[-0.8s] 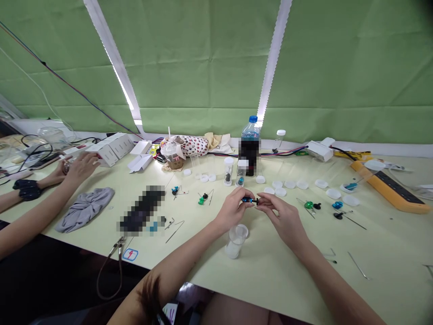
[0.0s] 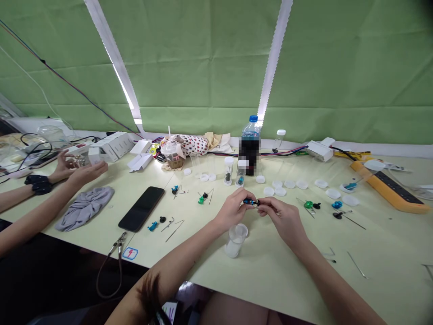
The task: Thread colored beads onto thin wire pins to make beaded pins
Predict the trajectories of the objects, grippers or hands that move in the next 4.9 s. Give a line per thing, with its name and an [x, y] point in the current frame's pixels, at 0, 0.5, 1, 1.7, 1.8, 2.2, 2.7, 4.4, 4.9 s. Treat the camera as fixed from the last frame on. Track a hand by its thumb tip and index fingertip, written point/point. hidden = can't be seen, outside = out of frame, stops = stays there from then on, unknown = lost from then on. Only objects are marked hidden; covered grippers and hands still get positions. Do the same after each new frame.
blue and black beaded wire pin: [251, 202] [251, 201] [250, 202] [250, 200] [249, 199] [250, 202] [250, 202] [243, 193] [244, 194]
left hand: [250, 205]/[255, 204] [251, 204]/[255, 203] [251, 205]/[255, 203] [249, 203]/[255, 202] [249, 202]/[254, 201] [250, 203]/[256, 202] [250, 205]/[253, 202] [245, 198]/[248, 193] [246, 198]/[248, 194]

